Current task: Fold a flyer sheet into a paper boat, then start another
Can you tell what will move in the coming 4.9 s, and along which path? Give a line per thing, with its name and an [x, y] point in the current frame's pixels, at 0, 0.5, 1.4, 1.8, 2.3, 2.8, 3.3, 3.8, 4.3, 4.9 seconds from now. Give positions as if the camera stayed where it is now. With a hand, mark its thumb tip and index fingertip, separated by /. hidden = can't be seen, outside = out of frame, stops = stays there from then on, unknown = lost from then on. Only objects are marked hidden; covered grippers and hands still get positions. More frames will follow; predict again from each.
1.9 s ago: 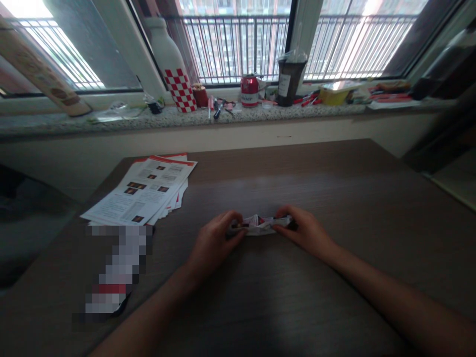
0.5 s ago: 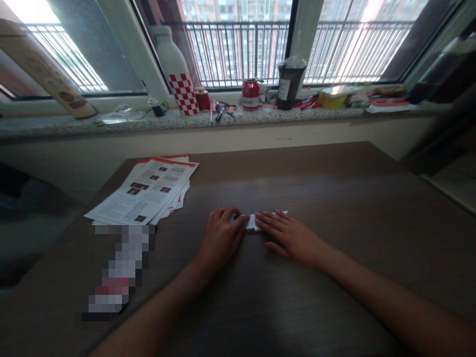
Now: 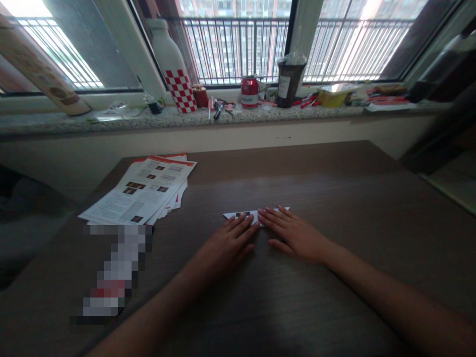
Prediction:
left hand: [253, 246]/[260, 225] [254, 247]/[261, 225] [250, 250]/[259, 225] [249, 252]/[257, 224] [248, 251]/[254, 223] [244, 251]/[252, 223] [245, 240]/[253, 224] [248, 237]/[255, 226] [250, 234]/[255, 227] [248, 225]/[254, 223]
right hand: [268, 244]/[257, 218] [268, 247]/[257, 217] [267, 257]/[257, 220] [267, 250]/[257, 221] [277, 235]/[272, 207] [277, 222]/[271, 209] [275, 223]/[269, 214] [270, 234]/[265, 224] [271, 234]/[263, 225] [268, 244]/[256, 233]

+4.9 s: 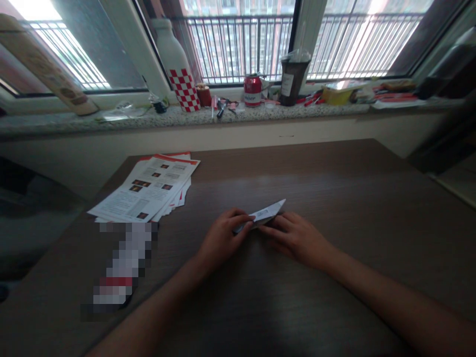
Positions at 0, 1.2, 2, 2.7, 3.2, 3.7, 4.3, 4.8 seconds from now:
folded paper boat: [260, 217] [269, 216] [267, 212] [277, 220] [280, 224] [282, 229] [281, 231] [278, 232]
left hand: [250, 223]/[256, 221] [258, 227]/[261, 223] [258, 226]/[262, 208] [260, 234]/[271, 210] [263, 236]/[273, 210] [263, 235]/[274, 214] [260, 231]/[270, 216] [259, 234]/[266, 218]
right hand: [270, 242]/[258, 231] [269, 236]/[264, 230] [270, 239]/[261, 226] [272, 241]/[270, 211] [274, 242]/[273, 213] [275, 243]/[276, 218] [276, 241]/[276, 230] [278, 241]/[278, 233]

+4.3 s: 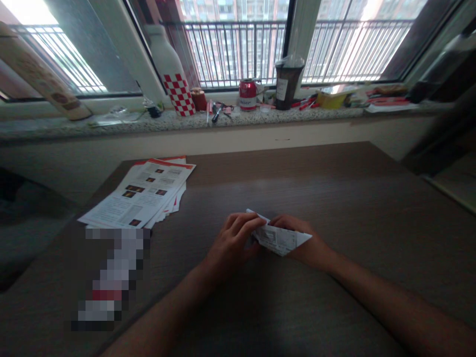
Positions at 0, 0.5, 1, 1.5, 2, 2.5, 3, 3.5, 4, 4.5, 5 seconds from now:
folded paper boat: [277, 237] [274, 238] [275, 246] [273, 245] [274, 245] [273, 242] [266, 221] [263, 206] [307, 170] [318, 168] [318, 167]
left hand: [256, 238]/[266, 222] [255, 241]/[262, 224] [255, 246]/[266, 232] [258, 247]/[265, 228] [255, 243]/[263, 231] [255, 242]/[261, 229] [248, 229]/[255, 229] [248, 228]/[259, 211] [248, 235]/[255, 221] stops
right hand: [272, 248]/[272, 237] [274, 248]/[274, 240] [279, 257]/[275, 255] [278, 252]/[269, 220] [279, 252]/[270, 234] [279, 248]/[270, 231] [285, 243]/[274, 221] [289, 221]/[285, 219] [324, 182]/[323, 180] [330, 180]/[330, 172] [294, 205]/[291, 203]

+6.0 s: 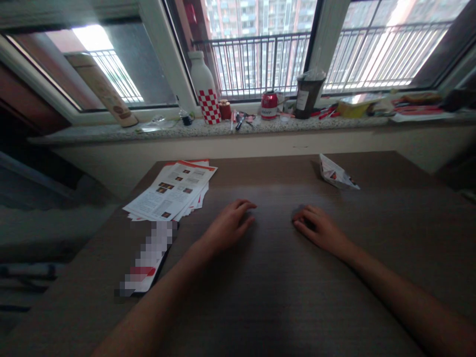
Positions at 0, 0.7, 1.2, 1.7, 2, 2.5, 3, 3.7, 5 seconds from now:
stack of flyers: [179, 194] [179, 194] [179, 194] [179, 194] [179, 194] [179, 194] [179, 194] [172, 193] [167, 196]
smartphone with lit screen: [150, 258] [150, 258] [150, 258] [150, 258] [150, 258] [150, 258] [150, 258] [150, 258] [159, 254]
left hand: [252, 218]/[258, 209] [207, 193]/[205, 187] [199, 189]/[202, 181] [197, 186]/[198, 178] [202, 188]/[196, 180] [199, 182]/[194, 180] [191, 187]/[189, 182] [133, 212]/[130, 207] [146, 223]/[142, 213]
right hand: [296, 223]/[295, 224] [296, 223]/[294, 224] [297, 223]/[295, 224] [297, 223]/[294, 224] [296, 223]/[295, 224] [297, 223]/[295, 224] [297, 224]/[294, 224] [251, 235]/[246, 230] [198, 231]/[190, 221]

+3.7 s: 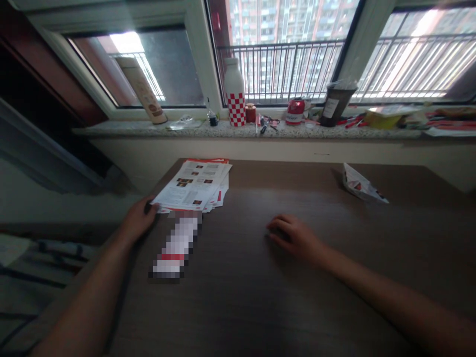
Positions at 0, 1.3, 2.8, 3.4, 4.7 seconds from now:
smartphone with lit screen: [177, 247] [182, 246] [170, 256] stops
left hand: [158, 203]/[155, 198] [169, 215]/[165, 205] [175, 214]/[169, 204] [172, 212]/[169, 204] [179, 211]/[180, 200]
right hand: [272, 238]/[267, 232] [219, 227]/[211, 218] [209, 216]/[217, 198] [217, 208]/[217, 200] [229, 221]/[227, 206]

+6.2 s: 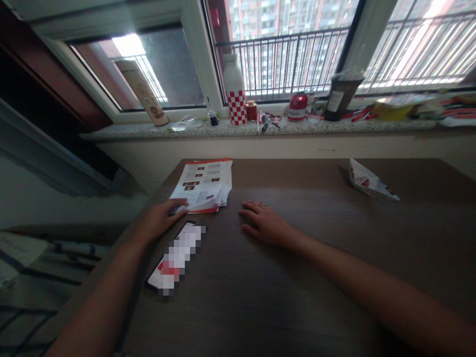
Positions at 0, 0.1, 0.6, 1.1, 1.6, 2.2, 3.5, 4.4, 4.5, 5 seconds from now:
single flyer sheet: [202, 185] [202, 185] [203, 184] [204, 183] [250, 202] [307, 230] [317, 239] [312, 252] [310, 252] [308, 250]
left hand: [187, 210]/[187, 205] [189, 211]/[188, 204] [196, 211]/[197, 204] [194, 208]/[199, 202] [222, 235]/[235, 227] [268, 250]/[279, 248] [285, 274]/[288, 264] [280, 247]/[281, 242] [274, 247]/[276, 232] [258, 231]/[253, 218]
right hand: [244, 228]/[239, 214] [244, 228]/[239, 214] [246, 224]/[241, 214] [249, 214]/[244, 201] [283, 220]/[273, 218] [322, 269]/[313, 267] [319, 275]/[311, 277] [323, 258]/[316, 257] [324, 251]/[315, 250] [328, 238]/[322, 243]

